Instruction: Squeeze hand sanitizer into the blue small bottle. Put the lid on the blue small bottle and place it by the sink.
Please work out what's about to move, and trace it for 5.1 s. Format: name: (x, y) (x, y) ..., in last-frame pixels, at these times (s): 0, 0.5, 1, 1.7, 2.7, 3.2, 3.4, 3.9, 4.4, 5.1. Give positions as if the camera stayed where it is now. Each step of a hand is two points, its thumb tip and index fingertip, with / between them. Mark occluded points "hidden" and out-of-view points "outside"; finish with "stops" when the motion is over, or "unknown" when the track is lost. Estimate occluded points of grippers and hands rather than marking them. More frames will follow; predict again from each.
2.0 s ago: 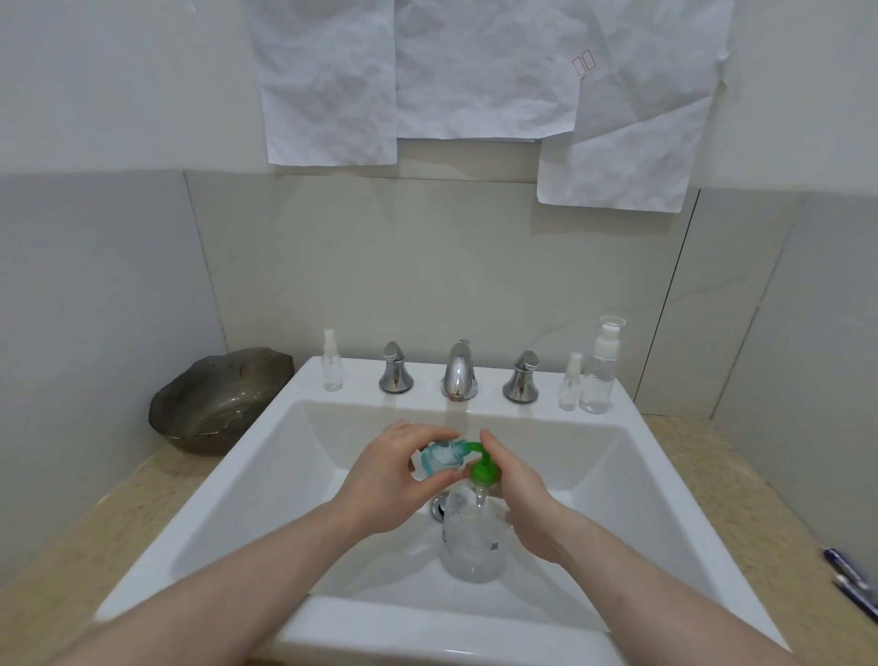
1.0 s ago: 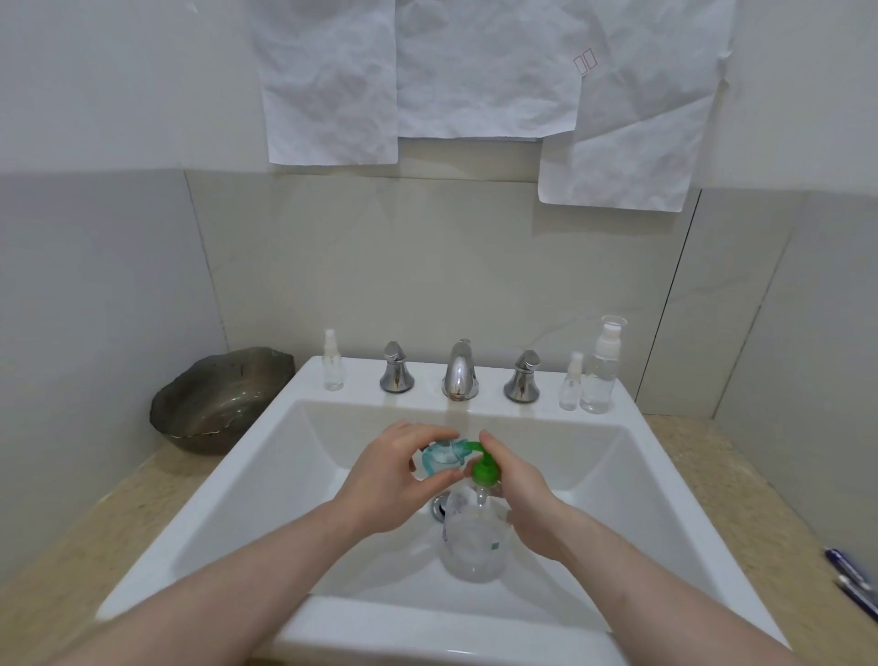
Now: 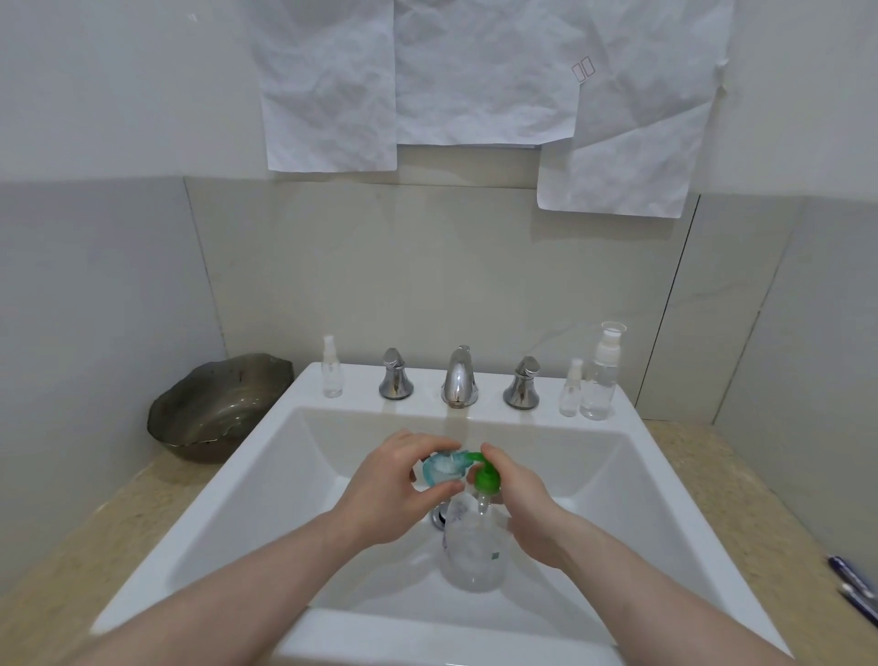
small blue bottle: (443, 468) (443, 469) (443, 470) (440, 465) (440, 466) (440, 466) (439, 469) (433, 465) (418, 461) (447, 497)
sanitizer bottle with green pump: (476, 536) (475, 536) (474, 537) (475, 535) (474, 536) (475, 536) (475, 538) (476, 535) (499, 511) (506, 477)
left hand: (461, 482)/(458, 446) (460, 483)/(459, 446) (461, 485)/(459, 448) (460, 480)/(457, 444) (460, 482)/(457, 445) (459, 482)/(456, 445) (459, 485)/(457, 447) (450, 475)/(450, 442) (427, 469)/(426, 447) (451, 495)/(437, 479)
right hand: (483, 447)/(465, 472) (484, 445)/(465, 471) (488, 447)/(468, 471) (481, 438)/(459, 464) (481, 437)/(459, 466) (481, 438)/(460, 466) (483, 448)/(465, 471) (469, 446)/(456, 468) (486, 475)/(497, 455) (438, 522)/(444, 496)

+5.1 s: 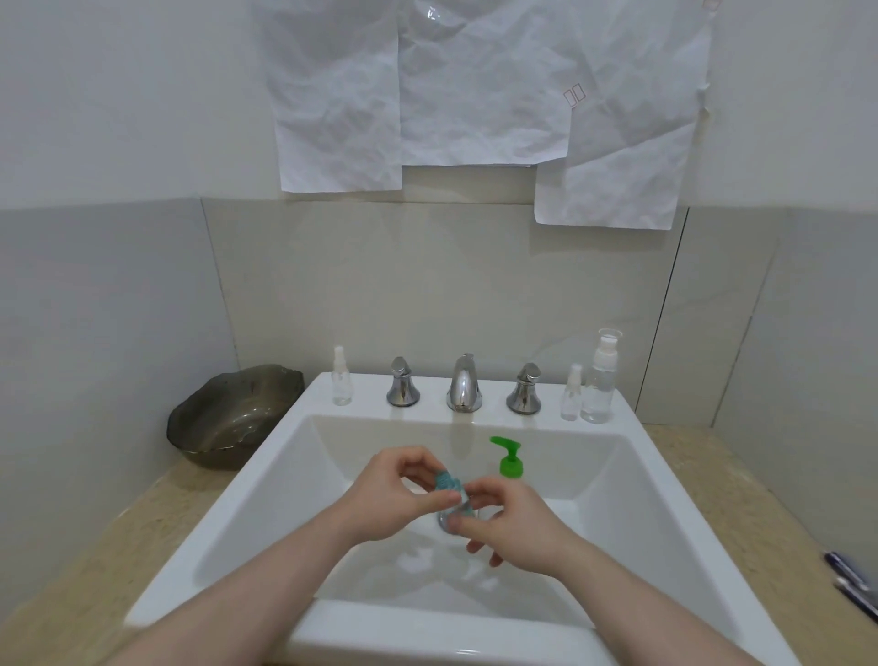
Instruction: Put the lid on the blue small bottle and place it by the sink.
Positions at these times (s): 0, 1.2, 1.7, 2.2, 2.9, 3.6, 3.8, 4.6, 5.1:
small blue bottle: (454, 497) (461, 516) (458, 512) (457, 518) (458, 530) (458, 515) (458, 512) (459, 502) (465, 487)
white pump lid with clear cap: hidden (416, 469) (426, 471) (437, 491) (435, 505) (437, 491) (438, 487) (437, 480) (439, 469)
left hand: (458, 495)/(444, 481) (419, 465)/(422, 459) (424, 472)/(428, 462) (455, 487)/(437, 484) (451, 491)/(401, 507) (431, 485)/(440, 479) (439, 461)/(433, 463) (431, 461)/(435, 472) (440, 458)/(443, 461)
right hand: (446, 521)/(451, 497) (460, 538)/(463, 519) (458, 538)/(463, 516) (456, 541)/(463, 517) (450, 555)/(466, 527) (449, 537)/(465, 514) (447, 530)/(464, 511) (456, 503)/(457, 506) (469, 473)/(457, 493)

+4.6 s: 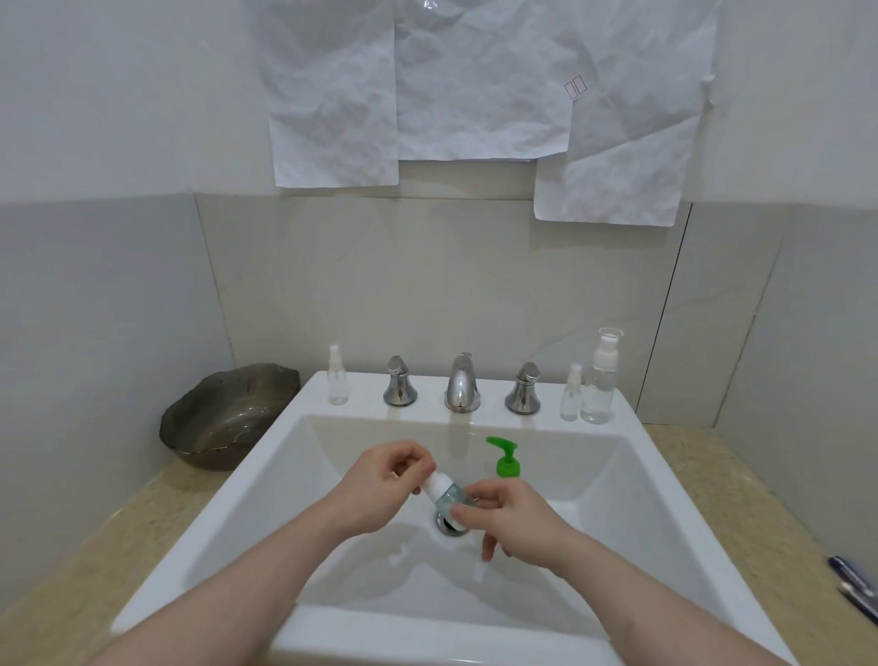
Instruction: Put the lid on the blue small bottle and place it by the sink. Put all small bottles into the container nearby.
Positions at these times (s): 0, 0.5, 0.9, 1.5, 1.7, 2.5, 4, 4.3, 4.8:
small blue bottle: (456, 504) (461, 489) (459, 484) (415, 472) (375, 463) hidden hidden hidden hidden
white pump lid with clear cap: (434, 482) (435, 470) (433, 465) (399, 440) (362, 424) (342, 422) hidden hidden hidden
small clear spray bottle: (336, 376) (336, 376) (336, 376) (336, 376) (336, 376) (336, 376) (338, 357) (294, 358) (199, 386)
taller clear bottle with white pump: (601, 378) (601, 378) (601, 378) (601, 378) (601, 378) (601, 378) (598, 391) (613, 369) (444, 297)
left hand: (427, 462)/(431, 474) (436, 460)/(439, 462) (437, 457)/(436, 456) (409, 429)/(408, 419) (372, 420)/(373, 407) (350, 419)/(350, 409) (344, 349)/(342, 349) (291, 332)/(289, 335) (201, 362)/(202, 363)
right hand: (453, 505)/(453, 508) (465, 475)/(454, 495) (464, 468)/(450, 489) (471, 460)/(451, 485) (482, 458)/(467, 473) (560, 379)/(566, 353) (606, 357)/(585, 337) (605, 346)/(592, 312) (433, 265)/(430, 231)

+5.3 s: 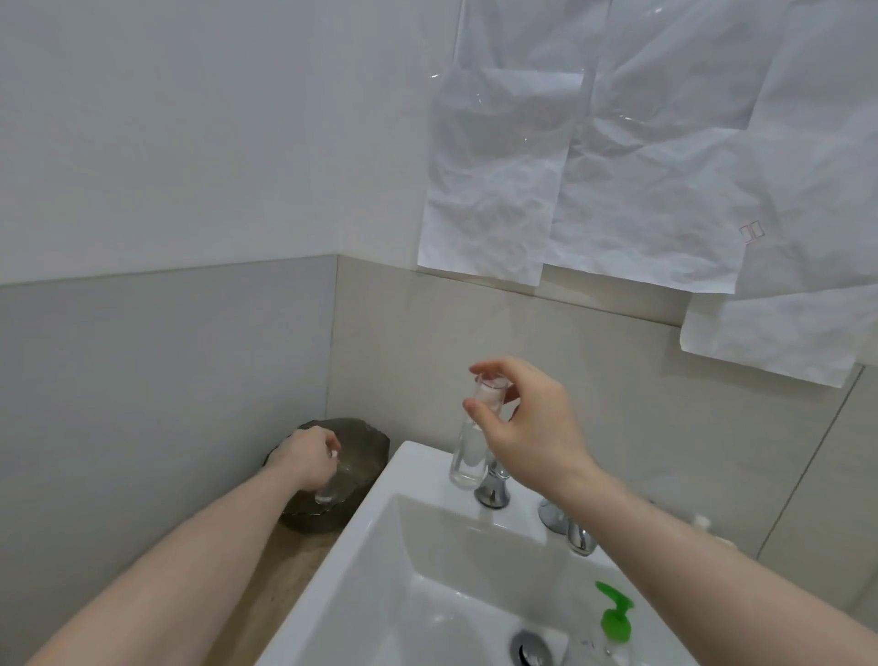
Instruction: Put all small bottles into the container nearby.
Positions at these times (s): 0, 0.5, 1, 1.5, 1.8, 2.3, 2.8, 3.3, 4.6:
small blue bottle: hidden (291, 480) (293, 490) (294, 500) stops
small clear spray bottle: (701, 525) (701, 525) (701, 525) (701, 525) (701, 525) (701, 525) (726, 554) (464, 365) (312, 458)
taller clear bottle with white pump: (477, 433) (458, 454) (488, 469) (546, 478) (692, 494) (874, 586) (862, 576) (605, 445) (352, 465)
left hand: (332, 455)/(337, 447) (306, 421)/(310, 412) (303, 478)/(303, 465) (325, 438)/(320, 414) (518, 387)/(525, 372) (696, 529)/(719, 497) (717, 523)/(718, 511) (459, 327)/(457, 328) (316, 437)/(317, 432)
right hand: (468, 403)/(471, 375) (451, 424)/(453, 396) (480, 441)/(480, 414) (537, 443)/(540, 415) (676, 444)/(685, 416) (833, 531)/(835, 501) (824, 522)/(826, 491) (589, 394)/(593, 366) (360, 446)/(353, 428)

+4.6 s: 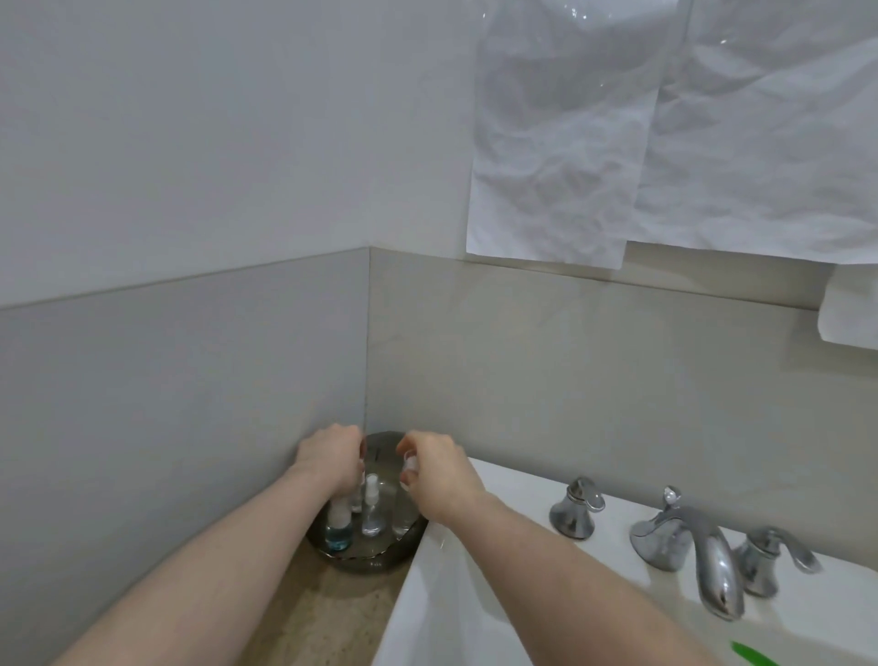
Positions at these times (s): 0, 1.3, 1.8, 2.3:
sanitizer bottle with green pump: (752, 655) (752, 655) outside outside
small clear spray bottle: (357, 483) (366, 500) stops
left hand: (359, 459)/(360, 452) (600, 663)/(597, 626) outside outside
right hand: (414, 470)/(402, 448) outside outside outside

